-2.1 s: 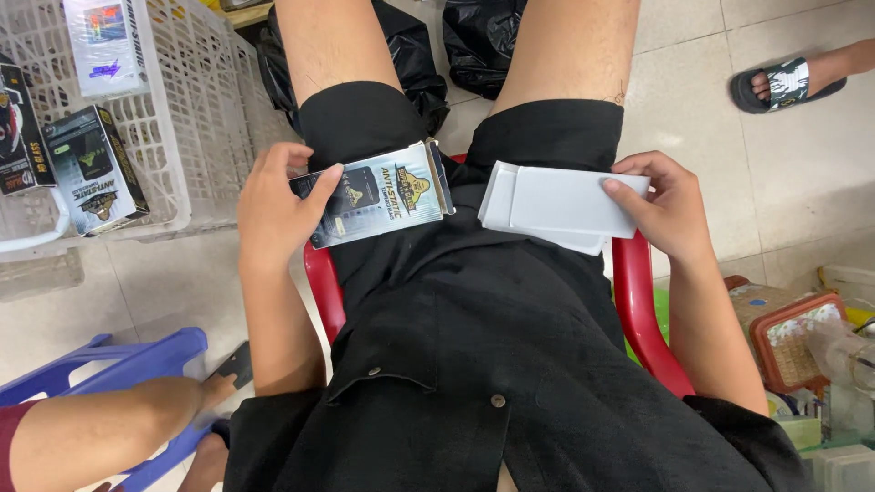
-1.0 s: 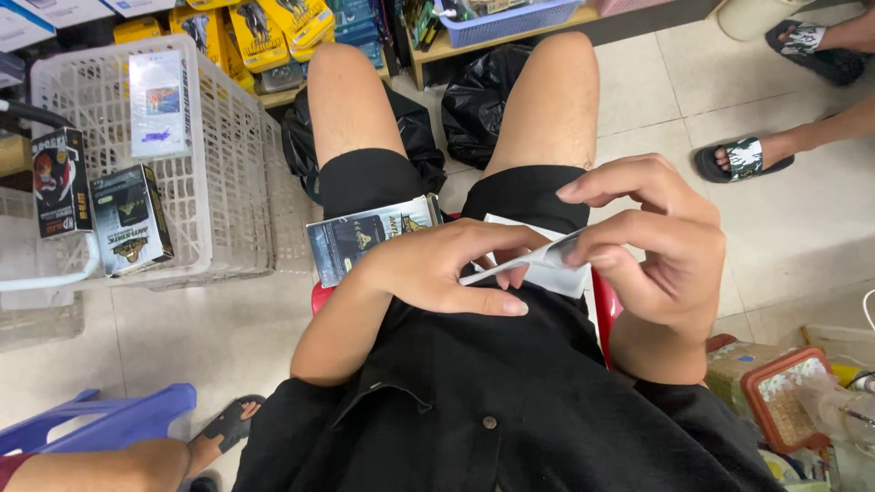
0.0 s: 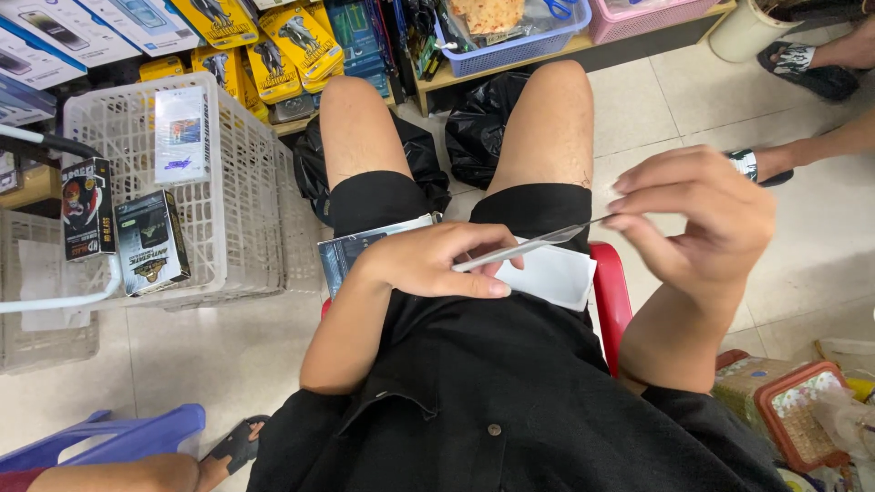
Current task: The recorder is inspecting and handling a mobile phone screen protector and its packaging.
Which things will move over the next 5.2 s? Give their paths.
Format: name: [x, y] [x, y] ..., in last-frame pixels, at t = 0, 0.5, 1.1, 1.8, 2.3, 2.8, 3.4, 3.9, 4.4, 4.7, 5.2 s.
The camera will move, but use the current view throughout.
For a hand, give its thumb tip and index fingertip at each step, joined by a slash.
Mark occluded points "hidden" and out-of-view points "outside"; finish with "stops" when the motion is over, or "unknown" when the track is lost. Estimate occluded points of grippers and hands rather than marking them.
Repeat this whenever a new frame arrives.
white paper sleeve: [520, 249] [511, 222] hidden hidden hidden [435, 166] [461, 165] [496, 195] [502, 210] [492, 195] [500, 207]
black glass screen protector: [567, 231] [531, 280] [430, 189] [434, 189] [444, 186] [475, 217] [484, 229] [509, 250] [515, 241] [636, 198] [688, 187]
left hand: [502, 294]/[520, 265] [498, 276]/[541, 222] [376, 167]/[487, 170] [381, 156]/[484, 132] [386, 169]/[463, 129] [432, 184]/[494, 174] [454, 187]/[510, 225] [492, 231]/[532, 221] [498, 227]/[516, 199] [486, 201]/[483, 187] [496, 213]/[499, 196]
right hand: [599, 206]/[622, 202] [579, 227]/[584, 219] [488, 292]/[472, 233] [439, 350]/[404, 300] [456, 361]/[408, 281] [530, 309]/[449, 214] [554, 261]/[475, 177] [575, 198]/[519, 127] [532, 230]/[534, 207] [680, 176]/[700, 140] [789, 177]/[843, 149]

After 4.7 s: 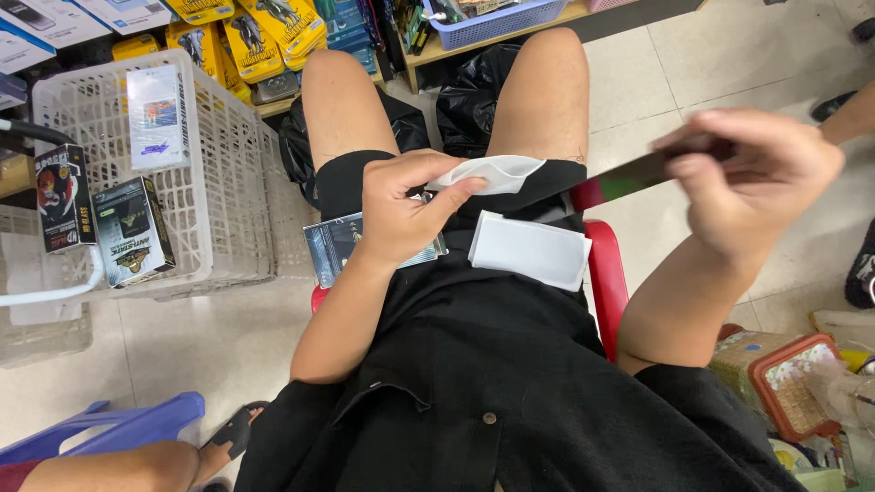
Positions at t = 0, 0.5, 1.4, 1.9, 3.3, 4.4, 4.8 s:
anti-static screen protector box: [358, 249] [358, 249] [358, 249] [358, 249] [386, 228] [393, 230] [400, 222]
white paper sleeve: [485, 175] [494, 188] [487, 188] [491, 189] [524, 167] [488, 218] [514, 220]
black glass screen protector: [636, 175] [691, 163] [649, 158] [607, 163] hidden hidden hidden
left hand: [479, 182]/[475, 167] [490, 194]/[493, 176] [485, 189]/[482, 169] [491, 192]/[491, 175] [437, 248]/[418, 187] [444, 264]/[418, 215] [444, 255]/[412, 201]
right hand: [682, 151]/[703, 111] [797, 149]/[856, 117] [717, 146]/[775, 114] [658, 138]/[721, 122] [558, 165]/[579, 147] [530, 223]/[562, 201] [556, 222]/[586, 188]

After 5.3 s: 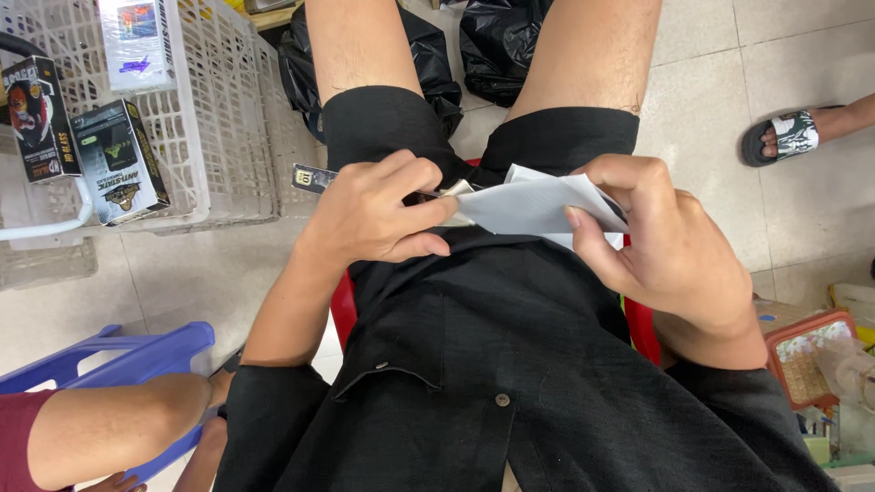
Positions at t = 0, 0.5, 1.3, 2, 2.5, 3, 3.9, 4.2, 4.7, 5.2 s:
anti-static screen protector box: [383, 194] [414, 211] [418, 202] [428, 234] [432, 242] [425, 230] [404, 208] [407, 200] [356, 213] [356, 213]
white paper sleeve: [536, 205] [508, 156] [546, 151] [511, 207] [525, 222] [478, 211] hidden hidden hidden hidden
white paper sleeve: hidden hidden hidden hidden hidden hidden [555, 204] [570, 195] [566, 240] [544, 236]
left hand: [459, 252]/[445, 207] [459, 213]/[460, 175] [422, 202]/[425, 151] [405, 260]/[437, 241] [399, 262]/[414, 248] [421, 234]/[415, 220] [428, 168]/[445, 143] [419, 159]/[429, 137] [539, 307]/[599, 177] [538, 302]/[587, 215]
right hand: [567, 211]/[604, 175] [531, 148]/[545, 113] [604, 137]/[638, 114] [559, 199]/[564, 197] [573, 221]/[591, 196] [498, 244]/[487, 165] [569, 238]/[582, 171] [588, 206]/[600, 161] [588, 244]/[609, 202] [579, 242]/[599, 225]

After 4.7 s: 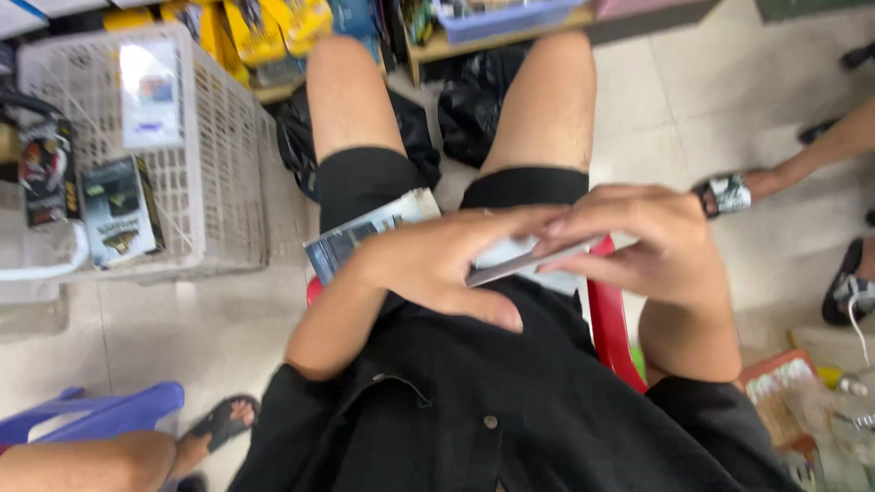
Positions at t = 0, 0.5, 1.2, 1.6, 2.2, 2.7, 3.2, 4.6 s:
white paper sleeve: [533, 258] [515, 254] [495, 261] [498, 247] [486, 252] [486, 243] [495, 244] [391, 106]
black glass screen protector: hidden hidden hidden hidden hidden hidden [546, 225] [440, 171]
left hand: [515, 317]/[555, 208] [514, 310]/[549, 239] [506, 315]/[536, 236] [493, 300]/[525, 230] [493, 301]/[526, 232] [496, 294]/[525, 225] [499, 302]/[531, 243] [383, 138]/[473, 128]
right hand: [552, 262]/[564, 225] [542, 255]/[555, 239] [536, 248]/[553, 228] [566, 229]/[584, 217] [529, 245]/[536, 228] [531, 227]/[545, 223] [558, 229]/[572, 216] [432, 332]/[396, 277]

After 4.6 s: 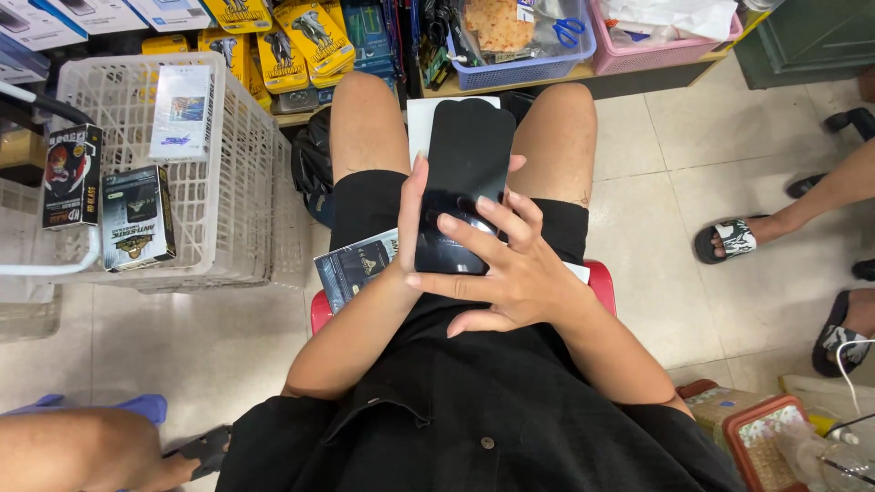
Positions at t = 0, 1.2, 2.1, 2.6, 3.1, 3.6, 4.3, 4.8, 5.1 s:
anti-static screen protector box: [361, 268] [361, 268] [361, 268] [361, 268] [361, 268] [361, 268] [401, 254] [435, 232] [419, 227]
white paper sleeve: [424, 126] [504, 189] [511, 228] [489, 227] [499, 232] [487, 217] [511, 219] [520, 247] [515, 254]
black glass screen protector: [465, 187] [526, 251] [685, 229] [637, 222] [603, 219] hidden hidden hidden hidden
left hand: [413, 154]/[498, 151] [497, 212]/[550, 248] [498, 224]/[503, 203] [492, 236]/[499, 205] [502, 238]/[503, 224] [492, 211]/[495, 198] [424, 298]/[433, 225] [437, 267]/[432, 190] [434, 249]/[431, 199]
right hand: [446, 341]/[416, 285] [598, 182]/[567, 114] [781, 240]/[816, 224] [715, 215]/[744, 201] [647, 215]/[710, 199] [508, 251]/[512, 199] [540, 225]/[558, 206] [553, 262]/[586, 261] [554, 265]/[585, 262]

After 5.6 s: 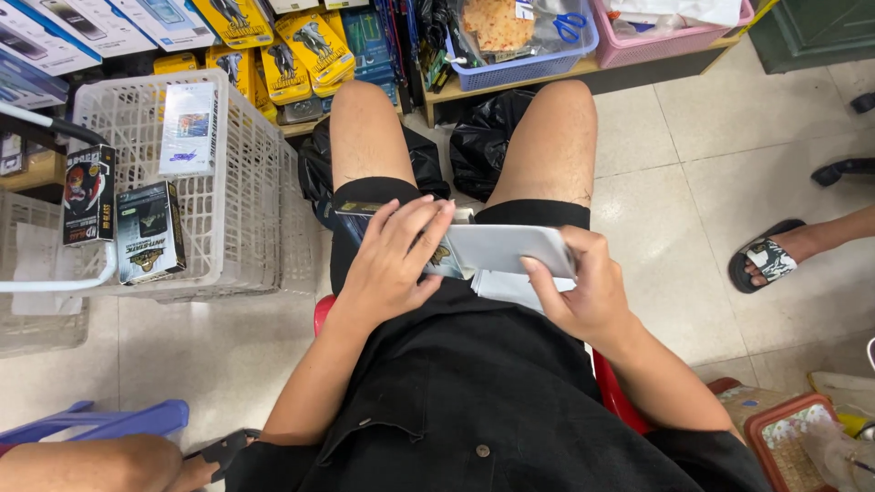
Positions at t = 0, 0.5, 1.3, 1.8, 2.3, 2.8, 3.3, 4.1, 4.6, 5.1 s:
anti-static screen protector box: [403, 238] [436, 250] [376, 259] stops
white paper sleeve: hidden [545, 271] [561, 278] [544, 260] [522, 264] [484, 239] [517, 243] [406, 122] [416, 130] [419, 132]
black glass screen protector: hidden hidden hidden [574, 244] [611, 236] [642, 229] [546, 271] [459, 175] [471, 181] [477, 179]
left hand: [437, 273]/[447, 205] [451, 287]/[454, 196] [500, 299]/[517, 218] [520, 311]/[575, 252] [519, 314]/[559, 248] [490, 278]/[525, 231] [511, 282]/[568, 229] [407, 158]/[497, 148] [419, 156]/[506, 152] [423, 169]/[481, 173]
right hand: [533, 259]/[560, 238] [557, 295]/[568, 243] [604, 251]/[615, 223] [553, 267]/[581, 254] [550, 247]/[585, 235] [759, 217]/[766, 204] [581, 223]/[599, 211] [460, 329]/[433, 278] [462, 343]/[431, 278] [478, 343]/[437, 274]

